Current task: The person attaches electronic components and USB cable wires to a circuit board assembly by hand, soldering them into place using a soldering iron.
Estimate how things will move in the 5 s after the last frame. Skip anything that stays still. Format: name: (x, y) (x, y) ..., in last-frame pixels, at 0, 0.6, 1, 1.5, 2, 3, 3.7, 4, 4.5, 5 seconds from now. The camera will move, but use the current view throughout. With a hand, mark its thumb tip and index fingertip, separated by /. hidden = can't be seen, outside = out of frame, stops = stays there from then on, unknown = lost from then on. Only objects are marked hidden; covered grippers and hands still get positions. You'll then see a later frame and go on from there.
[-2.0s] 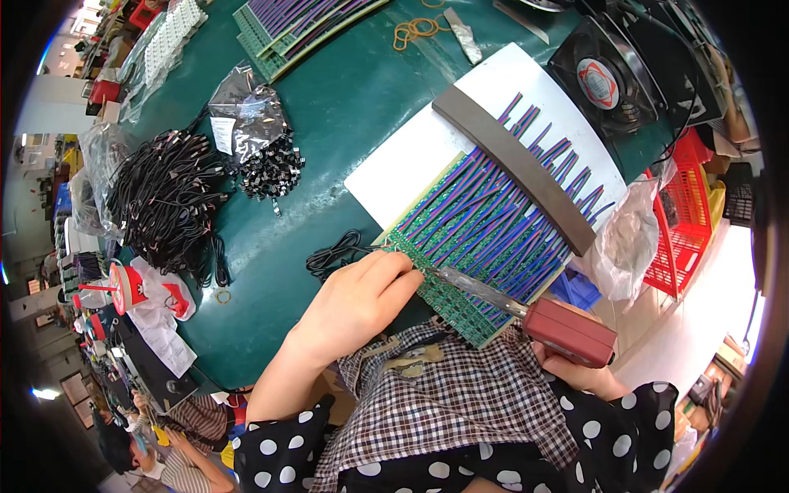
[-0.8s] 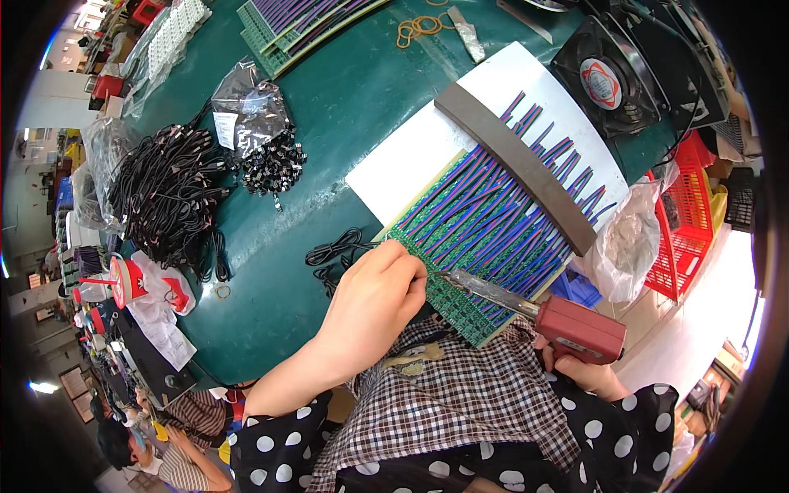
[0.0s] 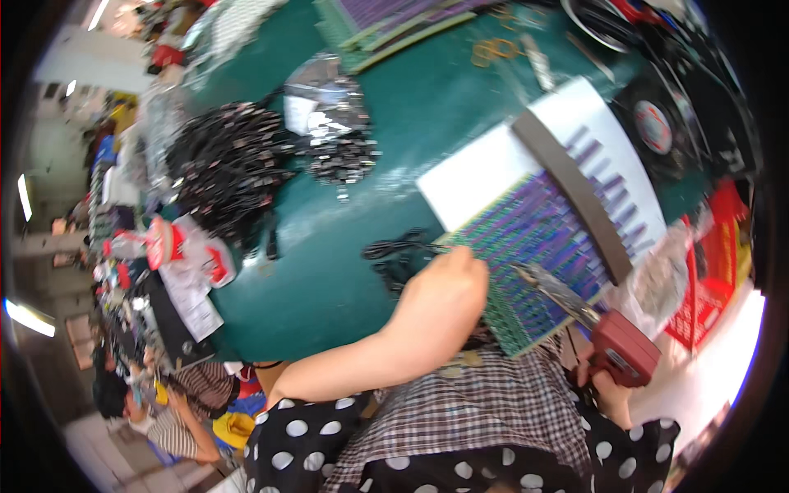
red soldering gun: (610, 336) (617, 320) (620, 320) (599, 306) (577, 298) (593, 348) (596, 350) stops
black USB cable: hidden (236, 173) (252, 188) (467, 341) (496, 355) (461, 304) (452, 302) (464, 299) (459, 304) (476, 284)
left hand: (473, 288)/(472, 286) (244, 162)/(238, 176) (226, 178)/(225, 170) (499, 339)/(505, 334) (524, 355)/(522, 352) (471, 291)/(465, 291) (472, 299)/(466, 290) (467, 292)/(466, 283) (461, 289)/(463, 279) (471, 288)/(471, 281)
right hand: (591, 380)/(587, 348) (604, 365)/(601, 326) (603, 364)/(604, 324) (557, 366)/(567, 323) (539, 357)/(552, 319) (565, 384)/(574, 337) (570, 390)/(576, 346) (582, 386)/(582, 335) (581, 388)/(591, 330) (587, 384)/(580, 349)

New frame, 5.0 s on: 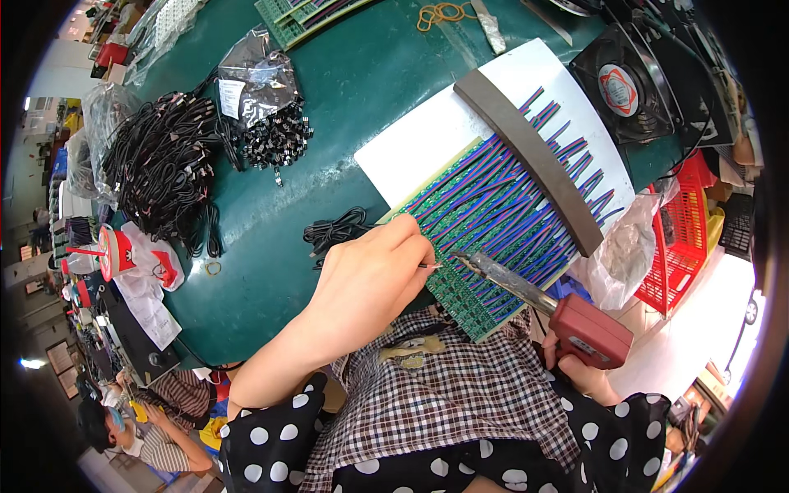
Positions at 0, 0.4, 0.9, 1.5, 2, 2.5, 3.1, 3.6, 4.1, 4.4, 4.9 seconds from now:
red soldering gun: (572, 322) (561, 324) (557, 321) (717, 267) (718, 257) (581, 334) (562, 330) (556, 326) (560, 336) (573, 327) (570, 327)
black USB cable: (427, 266) (431, 272) (428, 272) (385, 269) (398, 255) (398, 283) (412, 287) (416, 283) stops
right hand: (561, 363)/(549, 325) (545, 371)/(542, 315) (543, 366)/(541, 306) (712, 292)/(711, 251) (714, 281)/(715, 242) (555, 374)/(555, 336) (545, 370)/(548, 318) (537, 370)/(548, 311) (533, 374)/(560, 320) (557, 370)/(559, 315) (560, 371)/(555, 323)

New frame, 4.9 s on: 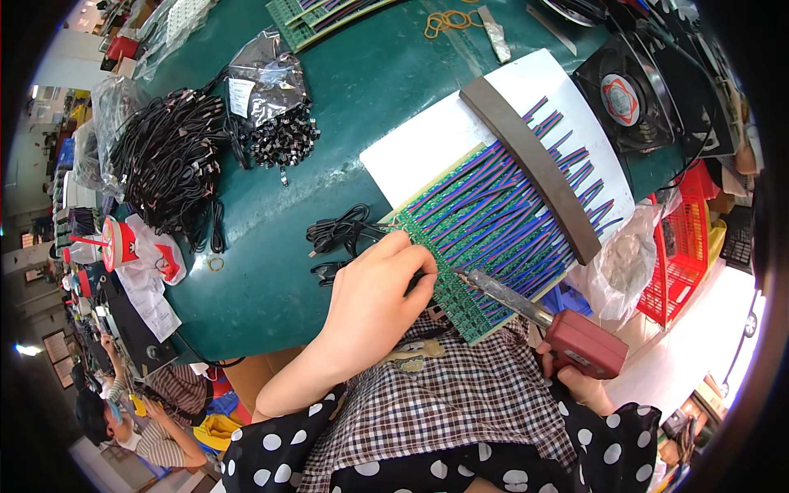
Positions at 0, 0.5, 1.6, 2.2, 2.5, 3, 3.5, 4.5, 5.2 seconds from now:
red soldering gun: (567, 334) (556, 336) (555, 335) (590, 324) (606, 312) (605, 308) (603, 308) (536, 288) (536, 281)
black USB cable: (414, 282) (439, 273) (440, 275) (388, 292) (359, 300) stops
black USB cable: (239, 144) (239, 144) (239, 144) (239, 144) (239, 144) (226, 222) (240, 232) (438, 345) (443, 348)
left hand: (425, 278)/(424, 271) (428, 280)/(425, 274) (426, 274)/(423, 270) (431, 274)/(426, 272) (326, 178)/(317, 171) (237, 230)/(225, 207) (256, 220)/(254, 219) (471, 337)/(472, 326) (471, 342)/(471, 335)
right hand: (556, 378)/(552, 330) (535, 380)/(547, 324) (540, 376)/(547, 324) (569, 365)/(566, 322) (590, 352)/(587, 304) (591, 351)/(588, 301) (589, 352)/(583, 301) (492, 334)/(520, 268) (494, 335)/(526, 256)

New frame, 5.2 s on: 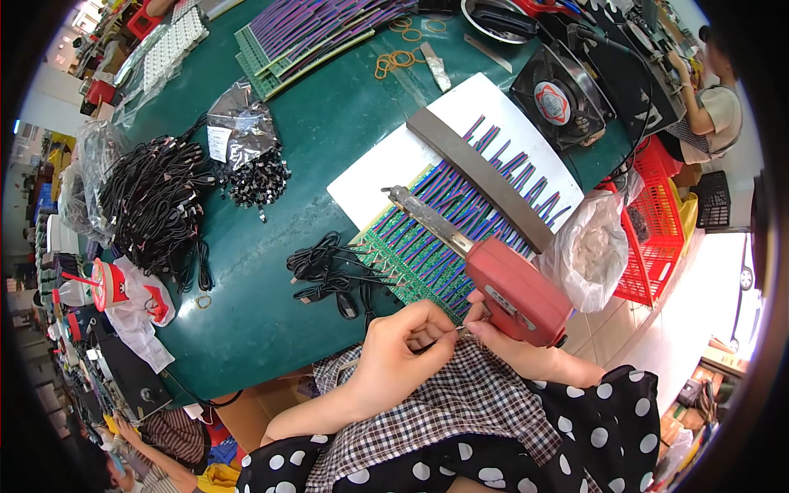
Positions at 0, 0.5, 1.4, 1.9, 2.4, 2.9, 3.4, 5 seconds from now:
red soldering gun: (498, 276) (538, 292) (534, 331) (542, 332) (541, 332) (541, 332) (537, 332) (547, 328)
black USB cable: (422, 346) (375, 313) (392, 307) (393, 306) (390, 318) (332, 317) (336, 318) hidden
left hand: (449, 340)/(447, 334) (394, 298)/(387, 295) (403, 293)/(397, 292) (403, 295)/(397, 294) (408, 301)/(407, 295) stops
right hand: (469, 332)/(486, 257) (502, 337)/(505, 301) (517, 372)/(522, 319) (522, 372)/(522, 334) (525, 370)/(522, 337) (525, 370)/(522, 338) (526, 370)/(524, 322) (528, 367)/(525, 341)

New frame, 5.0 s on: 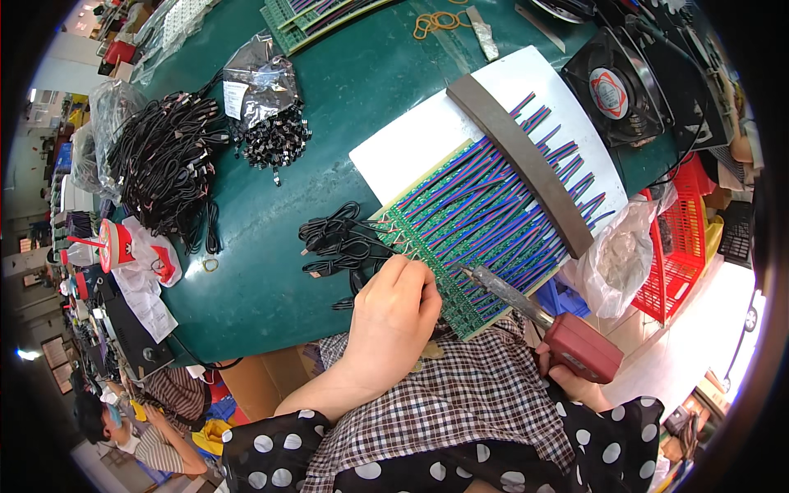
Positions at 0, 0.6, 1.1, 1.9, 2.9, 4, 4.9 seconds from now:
red soldering gun: (566, 336) (575, 331) (571, 332) (547, 331) (719, 276) (690, 229) (536, 266)
black USB cable: hidden (342, 302) (411, 295) (404, 281) hidden (336, 303) (336, 303)
black USB cable: hidden hidden hidden hidden hidden (198, 132) (437, 330)
right hand: (539, 376)/(541, 346) (550, 369)/(547, 340) (547, 370)/(544, 334) (528, 373)/(539, 316) (706, 294)/(703, 261) (695, 249)/(695, 220) (490, 331)/(503, 283)

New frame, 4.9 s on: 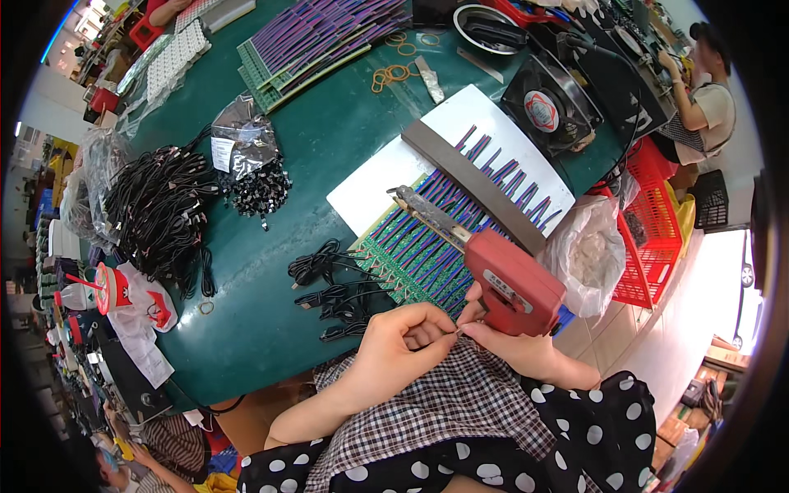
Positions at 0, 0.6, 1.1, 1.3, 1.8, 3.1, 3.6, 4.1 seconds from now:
red soldering gun: (496, 267) (539, 315) (533, 337) (530, 338) (538, 336) (532, 346) (569, 317) (558, 308)
black USB cable: (419, 338) (390, 323) (401, 320) (404, 320) (408, 317) (406, 317) (395, 325) (384, 332)
black USB cable: (206, 274) (206, 274) (206, 274) (206, 274) (206, 274) (206, 274) (206, 274) (222, 273)
left hand: (452, 341)/(451, 334) (397, 312)/(395, 306) (403, 305)/(399, 304) (405, 304)/(400, 303) (405, 303)/(402, 303) (410, 308)/(407, 304) (420, 307)/(414, 305) (222, 295)/(210, 288)
right hand: (467, 331)/(470, 287) (514, 355)/(515, 308) (519, 373)/(516, 337) (518, 377)/(516, 330) (523, 374)/(519, 341) (519, 381)/(522, 332) (552, 356)/(541, 330) (547, 343)/(539, 316)

